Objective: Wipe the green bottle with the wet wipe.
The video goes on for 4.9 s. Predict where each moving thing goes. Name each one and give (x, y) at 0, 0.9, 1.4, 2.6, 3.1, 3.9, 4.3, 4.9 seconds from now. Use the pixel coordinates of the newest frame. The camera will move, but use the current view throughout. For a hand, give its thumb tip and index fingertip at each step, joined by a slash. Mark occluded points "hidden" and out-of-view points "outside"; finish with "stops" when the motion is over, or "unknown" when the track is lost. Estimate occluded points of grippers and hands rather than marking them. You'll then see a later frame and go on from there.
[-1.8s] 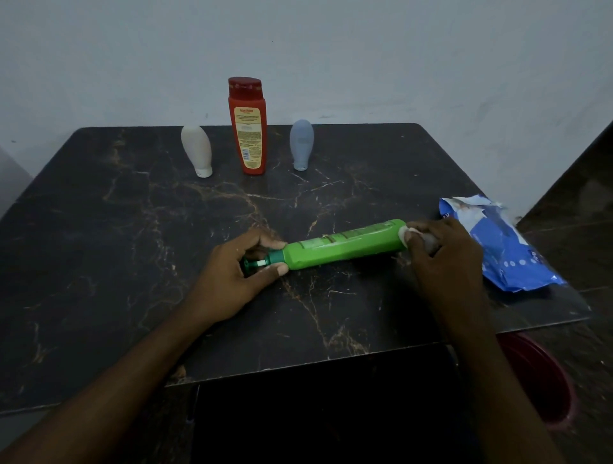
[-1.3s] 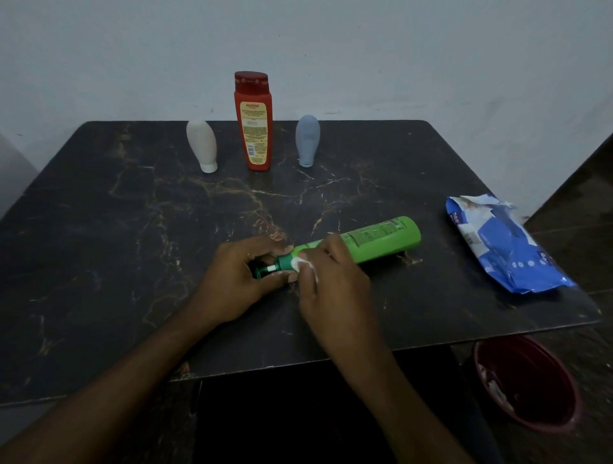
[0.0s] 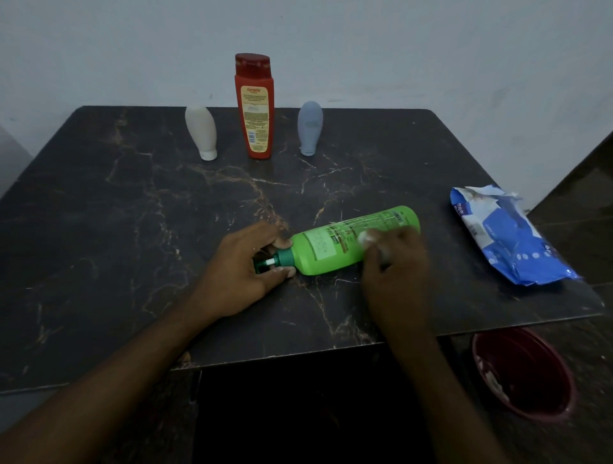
green pump bottle: (345, 242) (343, 240) (349, 234) (344, 227) (344, 231) (346, 231) (346, 226) (336, 225)
white wet wipe: (369, 240) (361, 236) (302, 254) (313, 241) (336, 232) (348, 231) (299, 240) (350, 218)
left hand: (294, 271)/(287, 245) (286, 269)/(285, 250) (283, 271)/(286, 251) (277, 266)/(284, 249) (280, 266)/(284, 246) (294, 258)/(283, 244) (287, 249)/(280, 225) (287, 254)/(279, 233)
right hand: (369, 241)/(368, 235) (363, 234)/(360, 230) (304, 252)/(298, 248) (313, 238)/(308, 228) (334, 228)/(332, 216) (348, 228)/(343, 219) (300, 238)/(296, 231) (354, 216)/(350, 206)

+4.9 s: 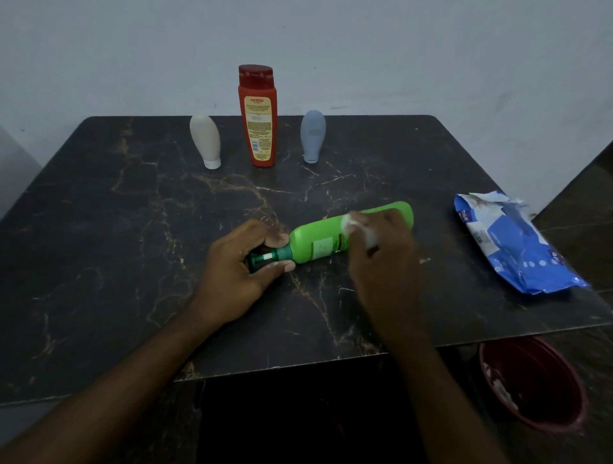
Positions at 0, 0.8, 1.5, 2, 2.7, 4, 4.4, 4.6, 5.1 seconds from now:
green pump bottle: (339, 234) (340, 237) (343, 235) (345, 240) (344, 239) (278, 196) (306, 209) (306, 231) (308, 239)
white wet wipe: (353, 227) (351, 228) (404, 222) (364, 237) (377, 223) (339, 256) (339, 263) (390, 247) (374, 256)
left hand: (291, 264)/(282, 243) (292, 264)/(283, 244) (291, 264)/(281, 247) (293, 272)/(286, 253) (291, 271)/(284, 254) (296, 171)/(256, 157) (332, 227)/(309, 167) (328, 258)/(318, 189) (335, 264)/(324, 199)
right hand: (358, 225)/(353, 215) (354, 227)/(353, 216) (405, 214)/(405, 217) (372, 223)/(368, 233) (384, 217)/(378, 216) (336, 248)/(333, 250) (338, 253)/(328, 252) (389, 242)/(390, 231) (374, 259)/(374, 246)

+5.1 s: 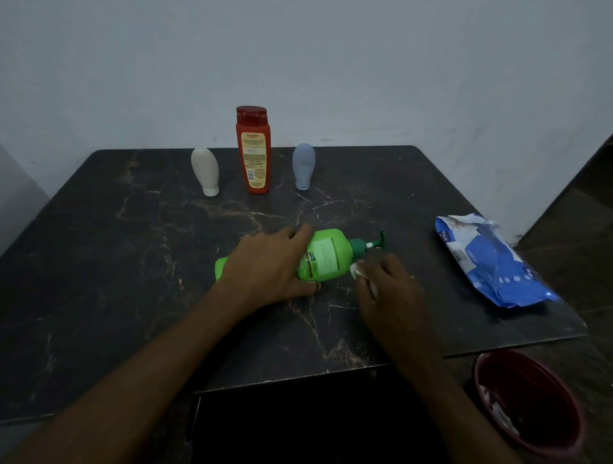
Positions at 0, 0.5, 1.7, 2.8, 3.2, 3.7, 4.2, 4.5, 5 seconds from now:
green pump bottle: (299, 259) (300, 261) (294, 265) (288, 269) (287, 267) (272, 234) (264, 236) stops
white wet wipe: (359, 274) (371, 260) (369, 256) (344, 248) (351, 275) (391, 214) (357, 208) (367, 216) (369, 219)
left hand: (323, 282)/(312, 223) (326, 286)/(312, 227) (312, 289)/(313, 242) (326, 283)/(297, 250) (328, 282)/(299, 248) (299, 245)/(273, 207) stops
right hand: (359, 277)/(359, 265) (372, 265)/(371, 263) (372, 258)/(370, 261) (345, 254)/(349, 246) (350, 269)/(347, 271) (394, 208)/(389, 195) (348, 209)/(347, 193) (351, 217)/(351, 206) (348, 224)/(354, 219)

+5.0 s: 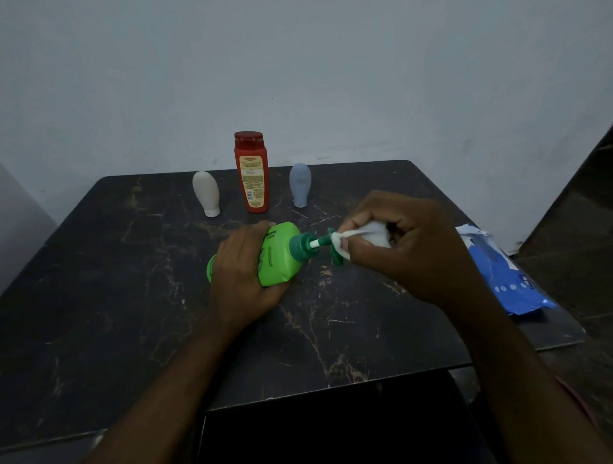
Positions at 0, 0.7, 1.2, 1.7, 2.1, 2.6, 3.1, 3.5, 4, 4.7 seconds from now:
green pump bottle: (264, 256) (265, 256) (257, 243) (238, 249) (240, 244) stops
white wet wipe: (359, 236) (352, 233) (362, 253) (334, 263) (310, 251) (308, 247) (297, 250) (298, 257) (303, 246) (303, 266)
left hand: (295, 265)/(273, 229) (296, 264)/(274, 228) (281, 246)/(260, 217) (212, 214)/(238, 223) (210, 220)/(252, 226) (225, 229)/(251, 231) stops
right hand: (340, 241)/(345, 236) (334, 233)/(342, 229) (347, 255)/(355, 248) (333, 259)/(329, 248) (315, 249)/(313, 241) (302, 244)/(304, 235) (291, 245)/(291, 243) (295, 248)/(293, 249) (302, 237)/(299, 234) (301, 258)/(296, 261)

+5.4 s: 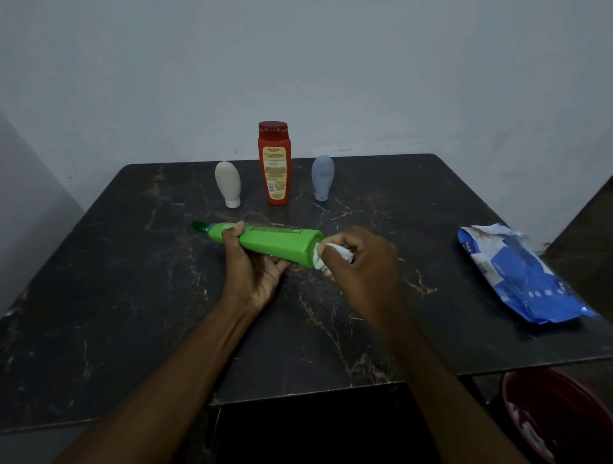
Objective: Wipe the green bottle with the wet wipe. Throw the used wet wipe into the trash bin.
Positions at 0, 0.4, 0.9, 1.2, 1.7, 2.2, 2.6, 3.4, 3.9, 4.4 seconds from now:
green pump bottle: (264, 241) (265, 241) (271, 243) (294, 217) (371, 167) (367, 150) (367, 149) (387, 112) (387, 112) hidden
white wet wipe: (329, 255) (337, 257) (366, 250) (339, 266) (386, 199) (378, 171) (378, 169) (421, 134) (579, 147) outside
left hand: (249, 221)/(271, 224) (252, 221)/(270, 224) (269, 218)/(272, 224) (327, 209)/(291, 201) (376, 154)/(364, 135) (369, 140)/(367, 114) (372, 138)/(368, 112) (419, 124)/(409, 115) (581, 136)/(581, 134) outside
right hand: (326, 245)/(326, 247) (332, 246)/(329, 248) (364, 244)/(360, 244) (330, 260)/(326, 257) (381, 196)/(385, 196) (374, 167)/(376, 172) (374, 165)/(376, 169) (422, 135)/(420, 131) (599, 145)/(596, 140) outside

